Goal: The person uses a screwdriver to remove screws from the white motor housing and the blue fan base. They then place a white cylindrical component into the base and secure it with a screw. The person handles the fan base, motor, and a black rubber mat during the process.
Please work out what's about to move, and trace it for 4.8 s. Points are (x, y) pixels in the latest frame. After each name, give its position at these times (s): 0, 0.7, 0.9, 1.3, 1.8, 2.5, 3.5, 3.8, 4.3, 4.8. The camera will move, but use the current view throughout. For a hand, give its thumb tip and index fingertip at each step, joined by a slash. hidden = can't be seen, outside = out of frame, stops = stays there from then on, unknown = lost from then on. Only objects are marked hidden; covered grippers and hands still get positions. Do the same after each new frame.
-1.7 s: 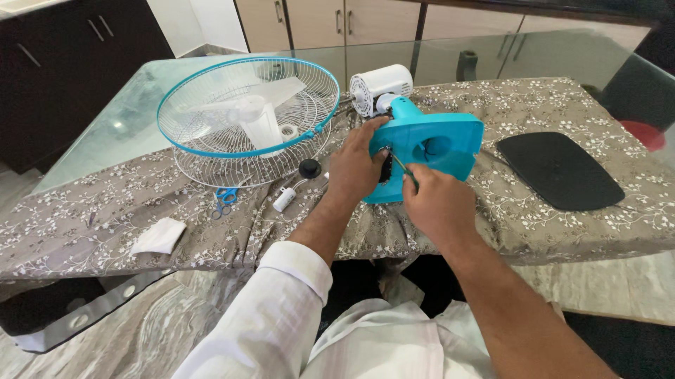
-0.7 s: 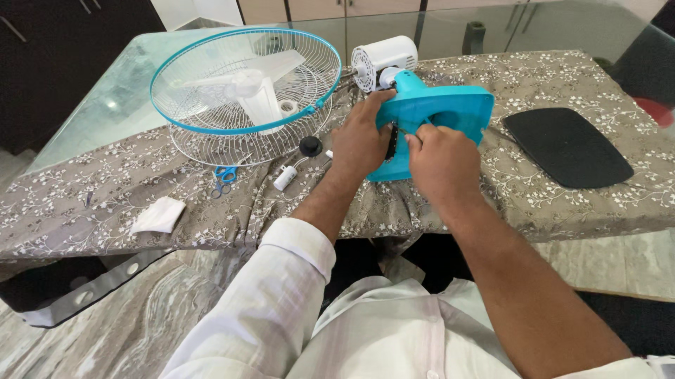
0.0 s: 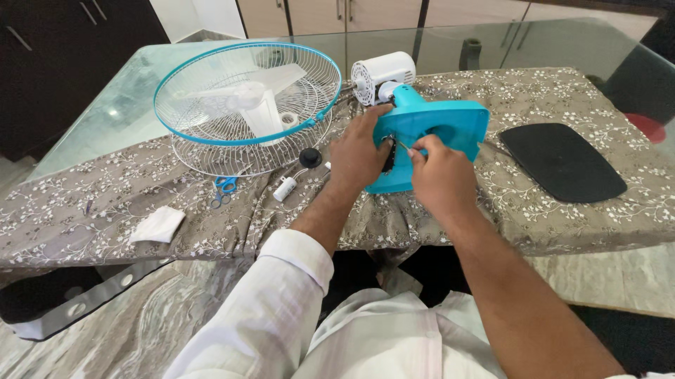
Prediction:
green-handled screwdriver: (411, 149) (409, 196) (411, 196) (412, 196) (406, 198) (378, 209) (292, 196) stops
white cylindrical capacitor with wires: (285, 188) (285, 188) (285, 188) (285, 188) (285, 188) (285, 188) (281, 186) (275, 177) (306, 187) (305, 187)
left hand: (390, 145)/(386, 107) (399, 141)/(405, 132) (402, 140)/(398, 134) (403, 142)/(392, 135) (322, 186)/(320, 180) (363, 218)/(371, 203) (290, 204)/(290, 192) (280, 192)/(282, 184) (300, 192)/(300, 176) (300, 189)/(306, 182)
right hand: (410, 150)/(417, 149) (409, 201)/(415, 193) (408, 201)/(416, 194) (410, 200)/(416, 193) (405, 202)/(407, 196) (380, 214)/(379, 199) (431, 196)/(439, 186) (432, 197)/(440, 188) (363, 208)/(360, 195) (345, 218)/(333, 191)

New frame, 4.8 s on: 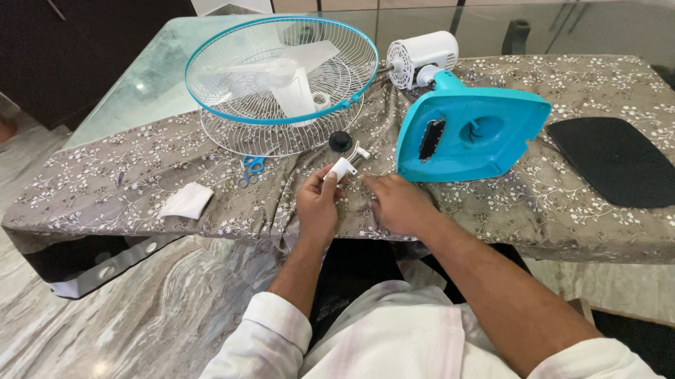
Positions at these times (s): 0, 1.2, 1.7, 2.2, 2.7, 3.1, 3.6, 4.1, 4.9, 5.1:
white cylindrical capacitor with wires: (339, 171) (340, 172) (357, 178) (379, 179) (449, 164) (459, 157) (475, 150) (467, 154) (473, 167) (470, 170)
left hand: (332, 173)/(338, 165) (338, 177)/(337, 164) (354, 187)/(352, 171) (378, 188)/(368, 162) (443, 166)/(449, 163) (454, 161)/(455, 162) (461, 159)/(474, 138) (463, 161)/(460, 143) (469, 176)/(466, 157) (465, 180)/(464, 161)
right hand: (375, 205)/(365, 177) (383, 198)/(384, 194) (421, 179)/(424, 175) (467, 190)/(464, 187) (486, 186)/(482, 183) (488, 185)/(485, 179) (486, 186)/(485, 181) (498, 174)/(501, 169) (486, 168)/(487, 162) (483, 170)/(485, 166)

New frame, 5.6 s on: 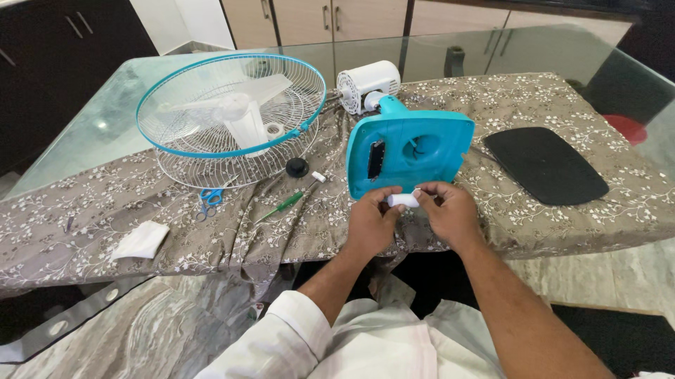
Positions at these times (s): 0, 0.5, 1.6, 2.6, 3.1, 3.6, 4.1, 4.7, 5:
green-handled screwdriver: (283, 206) (283, 206) (292, 174) (367, 174) (403, 171) (399, 163) (399, 164) (403, 166) (407, 175)
white cylindrical capacitor with wires: (403, 200) (403, 207) (410, 161) (404, 158) (414, 156) (412, 156) (411, 157) (414, 156) (415, 171)
left hand: (402, 208)/(399, 191) (372, 202)/(362, 182) (286, 174)/(295, 175) (378, 172)/(376, 173) (402, 164)/(415, 160) (397, 152)/(410, 151) (395, 150)/(408, 152) (397, 152)/(412, 153) (403, 168)/(416, 167)
right hand: (415, 194)/(417, 190) (418, 201)/(415, 200) (421, 154)/(422, 150) (417, 151)/(418, 148) (421, 149)/(423, 150) (419, 149)/(418, 149) (428, 150)/(426, 150) (421, 159)/(429, 154) (423, 167)/(427, 158)

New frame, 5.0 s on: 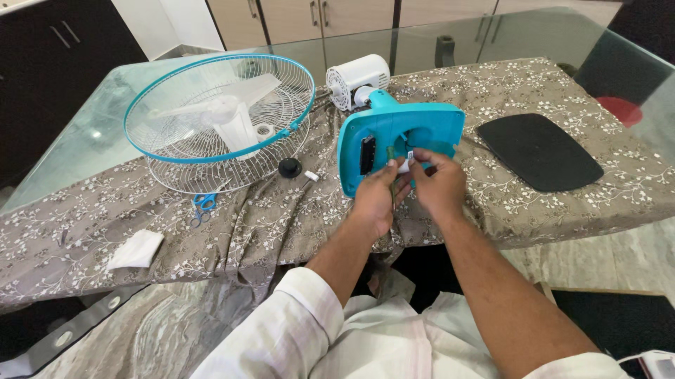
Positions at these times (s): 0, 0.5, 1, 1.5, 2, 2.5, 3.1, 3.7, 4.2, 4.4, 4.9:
green-handled screwdriver: (392, 171) (394, 181) (385, 189) (385, 190) (406, 188) (453, 166) (444, 169) (438, 169) (437, 168) (435, 168) (429, 167)
white cylindrical capacitor with wires: (405, 165) (405, 181) (397, 192) (394, 195) (388, 197) (389, 191) (398, 166) (400, 160) (401, 160) (400, 157) (399, 153)
left hand: (392, 162)/(406, 161) (401, 180)/(410, 178) (397, 186)/(399, 178) (397, 190)/(397, 189) (407, 203)/(399, 190) (392, 191)/(394, 175) (405, 165)/(390, 159) (406, 161)/(392, 157) (407, 160)/(392, 156) (408, 160)/(394, 153) (406, 157)/(393, 148)
right hand: (412, 161)/(416, 151) (411, 170)/(411, 169) (406, 183)/(405, 186) (411, 177)/(409, 179) (409, 170)/(407, 173) (462, 173)/(463, 175) (452, 176)/(452, 174) (438, 170)/(435, 162) (436, 172)/(435, 163) (433, 172)/(433, 162) (425, 173)/(429, 164)

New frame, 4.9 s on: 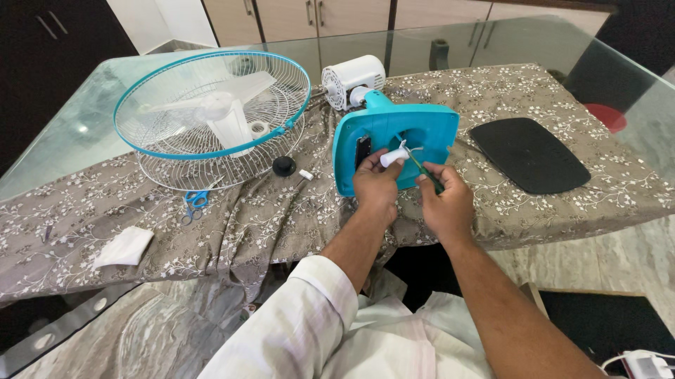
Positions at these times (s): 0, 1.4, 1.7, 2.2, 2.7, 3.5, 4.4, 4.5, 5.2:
right hand: (421, 177)/(424, 168) (423, 172)/(421, 168) (424, 170)/(417, 168) (421, 168)/(421, 169) (421, 164)/(428, 171) (420, 163)/(422, 157) (419, 161)/(423, 162) (412, 167)/(426, 162) (413, 168)/(417, 169)

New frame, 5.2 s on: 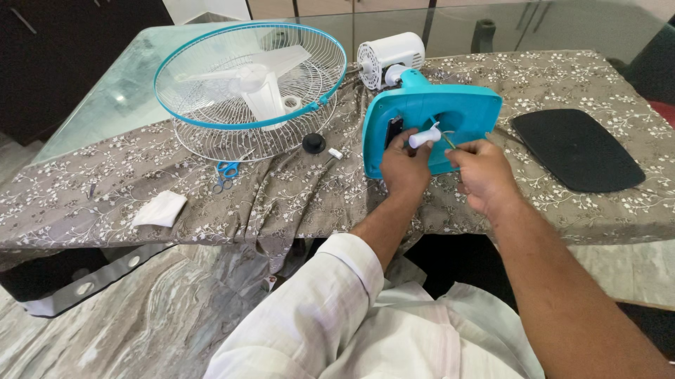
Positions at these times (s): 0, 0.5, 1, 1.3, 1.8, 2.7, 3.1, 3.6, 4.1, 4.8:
green-handled screwdriver: (455, 148) (453, 156) (448, 158) (448, 157) (449, 159) (483, 138) (660, 135) (506, 173) (408, 199) (286, 163)
left hand: (430, 145)/(416, 134) (424, 144)/(408, 129) (413, 145)/(402, 139) (415, 147)/(408, 140) (418, 148)/(408, 137) (413, 155)/(405, 150) (374, 165)/(369, 163) (337, 185)/(334, 172) (356, 193)/(356, 183) (278, 174)/(273, 170)
right hand: (448, 151)/(452, 154) (452, 146)/(453, 150) (450, 144)/(444, 152) (448, 142)/(438, 151) (450, 144)/(441, 156) (468, 137)/(468, 150) (625, 134)/(624, 141) (493, 172)/(506, 159) (414, 209)/(411, 194) (419, 201)/(424, 191)

